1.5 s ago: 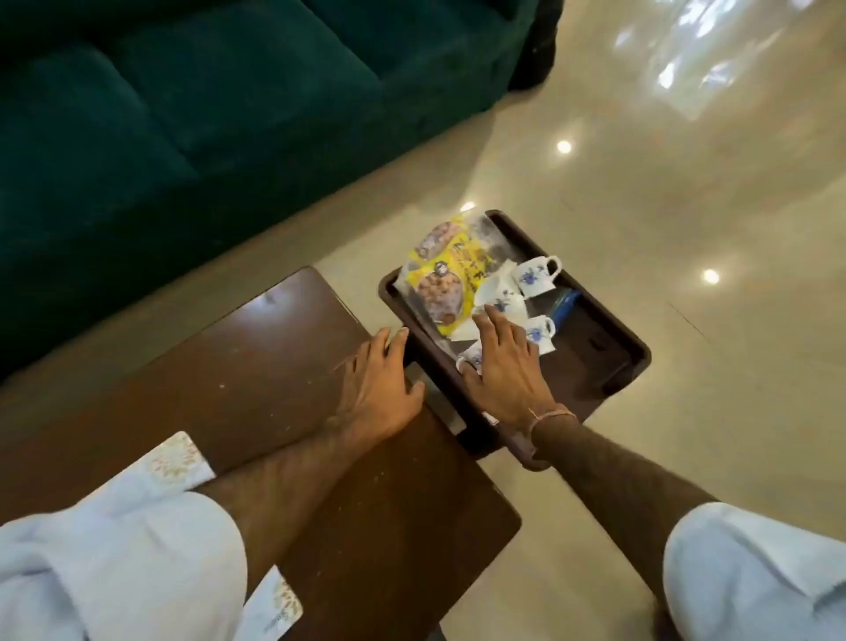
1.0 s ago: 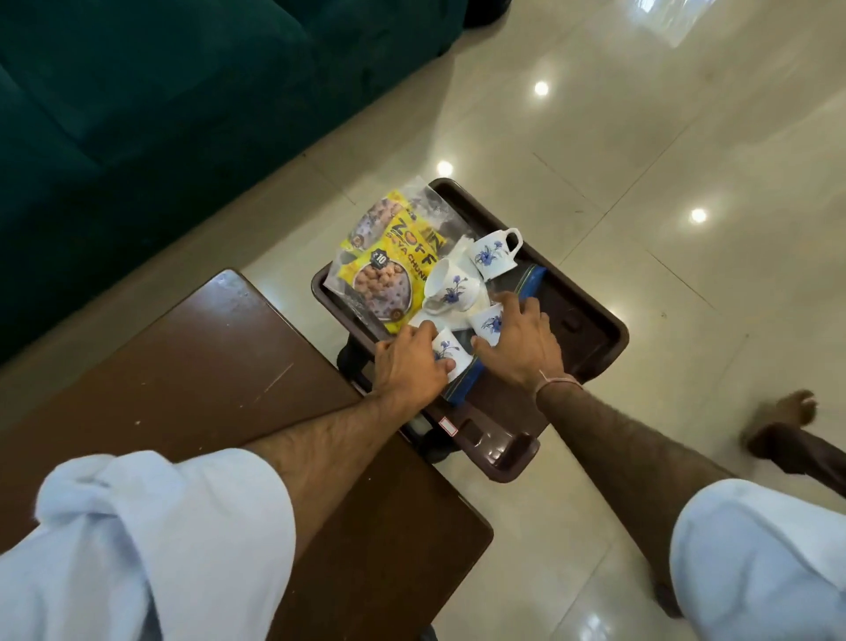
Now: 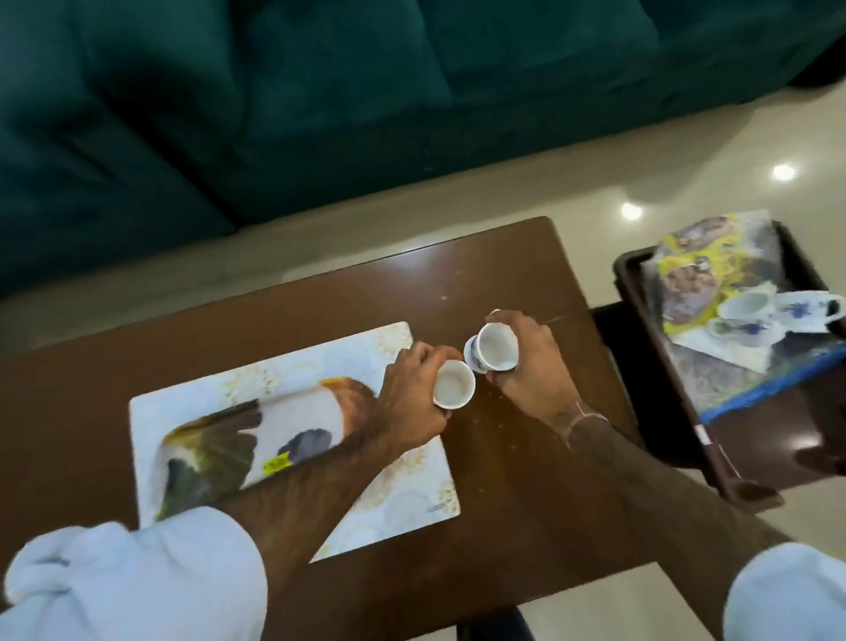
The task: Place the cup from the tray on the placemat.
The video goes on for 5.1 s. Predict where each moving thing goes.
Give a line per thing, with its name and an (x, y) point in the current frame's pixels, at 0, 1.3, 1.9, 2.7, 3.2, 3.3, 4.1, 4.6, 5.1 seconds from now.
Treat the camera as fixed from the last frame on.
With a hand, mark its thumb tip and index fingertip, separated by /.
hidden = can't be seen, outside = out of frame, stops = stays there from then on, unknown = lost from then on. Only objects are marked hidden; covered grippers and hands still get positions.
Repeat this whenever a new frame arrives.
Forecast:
white cup with blue flowers: (453, 385) (246, 493) hidden hidden hidden hidden (256, 489) stops
white cup with blue flowers: (493, 348) (246, 441) stops
white cup with blue flowers: (747, 319) (747, 319) (747, 319) (771, 324) (761, 351) (742, 346) (386, 418) (333, 472) (310, 469)
white cup with blue flowers: (804, 312) (804, 312) (804, 312) (805, 304) (801, 310) (803, 303) (427, 357) (300, 416) (284, 422)
left hand: (453, 411)/(458, 359) (242, 469)/(212, 431) (523, 355)/(513, 317) (797, 342)/(775, 310) (757, 330)/(760, 328) (743, 325)/(746, 320) (372, 420)/(365, 412) (330, 485)/(330, 496) (323, 472)/(334, 473)
right hand: (491, 371)/(490, 323) (275, 452)/(238, 394) (554, 338)/(552, 296) (808, 290)/(808, 286) (789, 324)/(814, 317) (787, 318)/(815, 312) (404, 387)/(433, 332) (282, 448)/(305, 386) (259, 460)/(291, 395)

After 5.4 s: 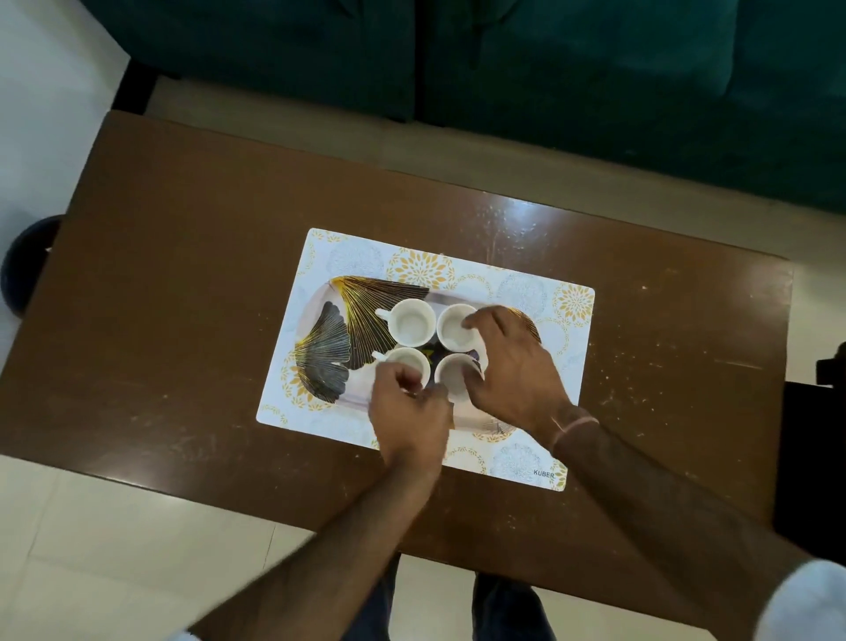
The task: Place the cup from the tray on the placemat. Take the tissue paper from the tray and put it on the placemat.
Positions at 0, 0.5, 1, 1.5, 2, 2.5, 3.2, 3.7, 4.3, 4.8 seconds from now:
white cup with blue flowers: (456, 377) (446, 381) (439, 382) (448, 379) stops
left hand: (438, 385)/(419, 373) (402, 352)/(418, 333) (419, 337)/(414, 319) (593, 350)/(601, 324) outside outside outside outside outside outside
right hand: (463, 370)/(466, 324) (452, 368)/(452, 344) (441, 367)/(457, 332) (621, 356)/(634, 335) outside outside outside outside outside outside

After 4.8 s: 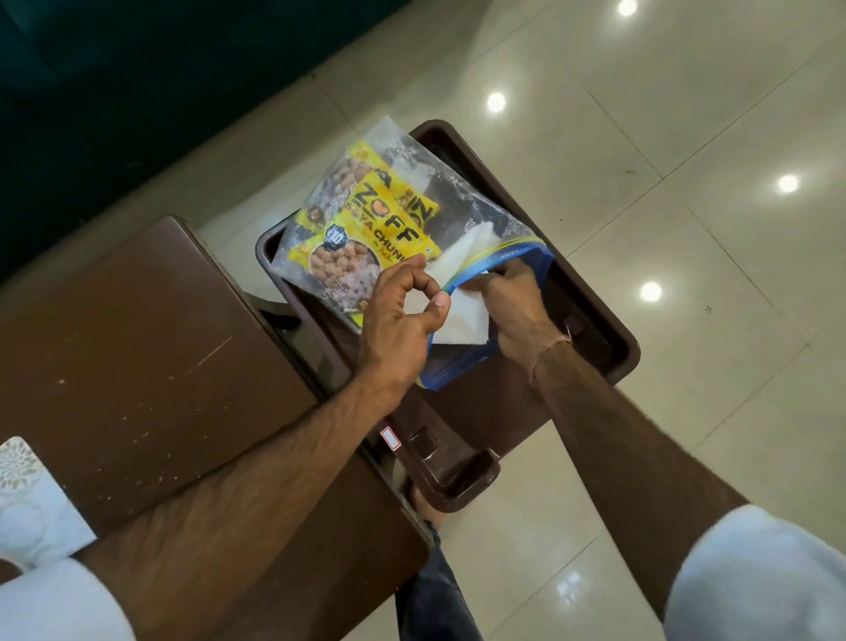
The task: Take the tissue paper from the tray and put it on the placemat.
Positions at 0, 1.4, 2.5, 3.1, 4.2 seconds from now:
folded white tissue paper: (459, 291) outside outside outside hidden
clear zip bag with blue seal: (407, 246) (432, 259) stops
left hand: (445, 303)/(441, 300) outside outside outside (433, 304)/(424, 261)
right hand: (461, 285)/(470, 276) outside outside outside (462, 287)/(469, 244)

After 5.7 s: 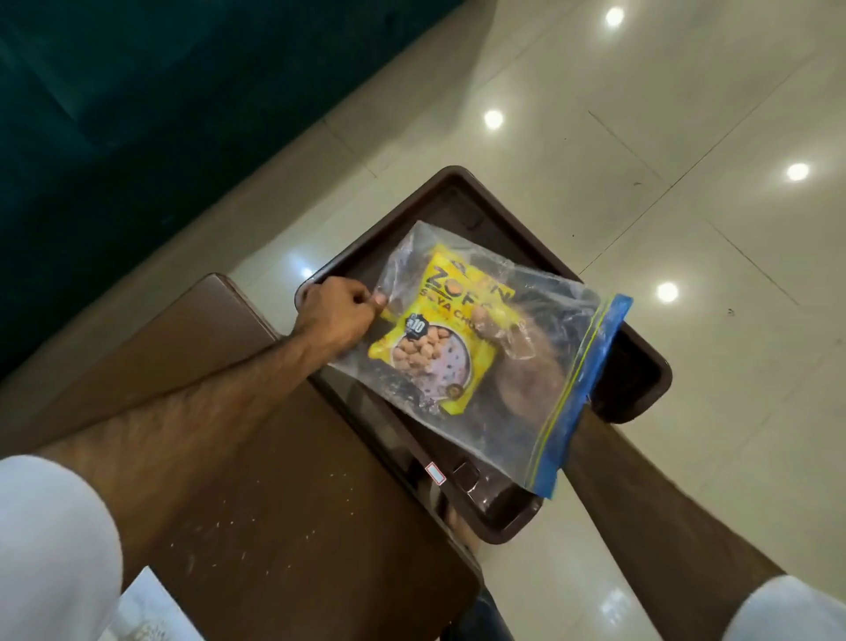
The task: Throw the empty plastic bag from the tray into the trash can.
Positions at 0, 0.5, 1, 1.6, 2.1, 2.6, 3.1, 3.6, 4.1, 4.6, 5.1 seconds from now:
clear zip bag with blue seal: (476, 350) (419, 320) (388, 313) (354, 304) (293, 286) hidden hidden hidden hidden hidden outside
yellow Zoff snack bag: hidden (499, 374) (507, 399) (507, 411) stops
yellow Zoff snack bag: hidden (546, 341) (534, 345) (465, 367) stops
left hand: (381, 289)/(368, 312) (277, 316)/(295, 346) (328, 329)/(331, 346) (302, 335)/(300, 331) (112, 295)/(62, 279) unknown

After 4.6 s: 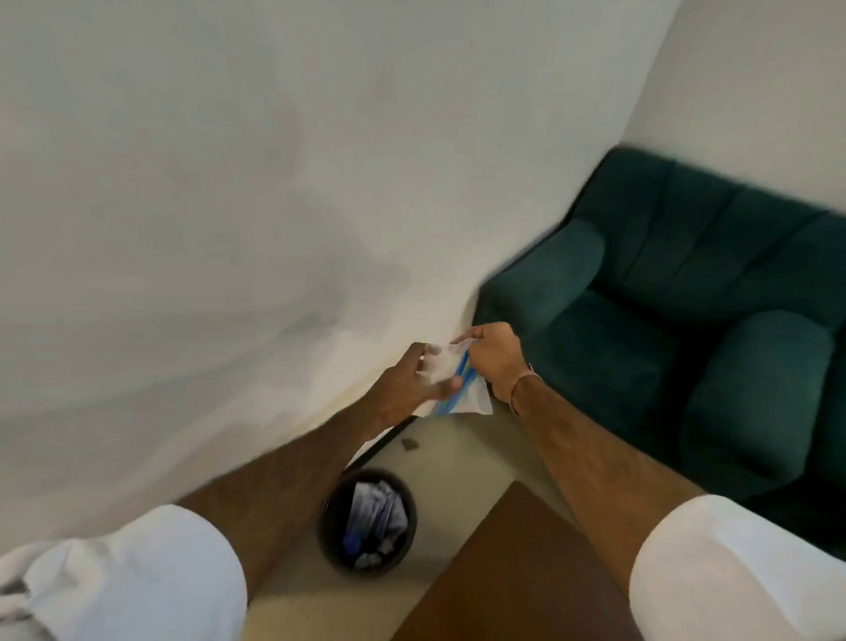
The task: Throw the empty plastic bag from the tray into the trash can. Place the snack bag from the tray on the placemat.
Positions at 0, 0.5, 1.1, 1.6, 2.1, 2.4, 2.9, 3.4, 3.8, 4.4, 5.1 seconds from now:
clear zip bag with blue seal: (453, 381) (373, 495) (381, 525) (374, 516) (374, 516) hidden hidden hidden hidden hidden hidden
left hand: (458, 379)/(440, 362) (364, 502)/(359, 486) (383, 535)/(360, 505) (399, 465)/(382, 430) (477, 283)/(453, 230) (656, 75)/outside unknown
right hand: (480, 357)/(450, 353) (387, 483)/(383, 481) (402, 492)/(403, 492) (425, 454)/(438, 426) (533, 283)/(559, 228) (824, 66)/outside unknown

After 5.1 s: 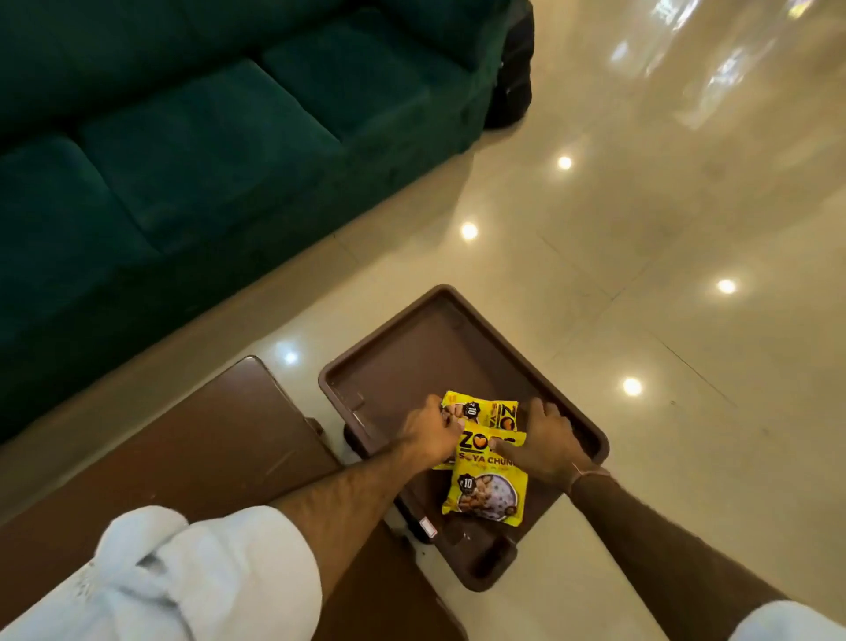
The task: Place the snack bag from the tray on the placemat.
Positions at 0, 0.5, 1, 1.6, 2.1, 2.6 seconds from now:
yellow Zoff snack bag: (485, 474) (490, 486) (456, 451) (118, 605) outside outside
yellow Zoff snack bag: (473, 416) (478, 426) (385, 395) outside outside outside
left hand: (460, 419)/(443, 411) (472, 425)/(470, 403) (392, 400)/(376, 391) outside outside outside
right hand: (487, 443)/(522, 413) (493, 484)/(518, 471) (469, 435)/(460, 423) (152, 558)/(174, 533) outside outside

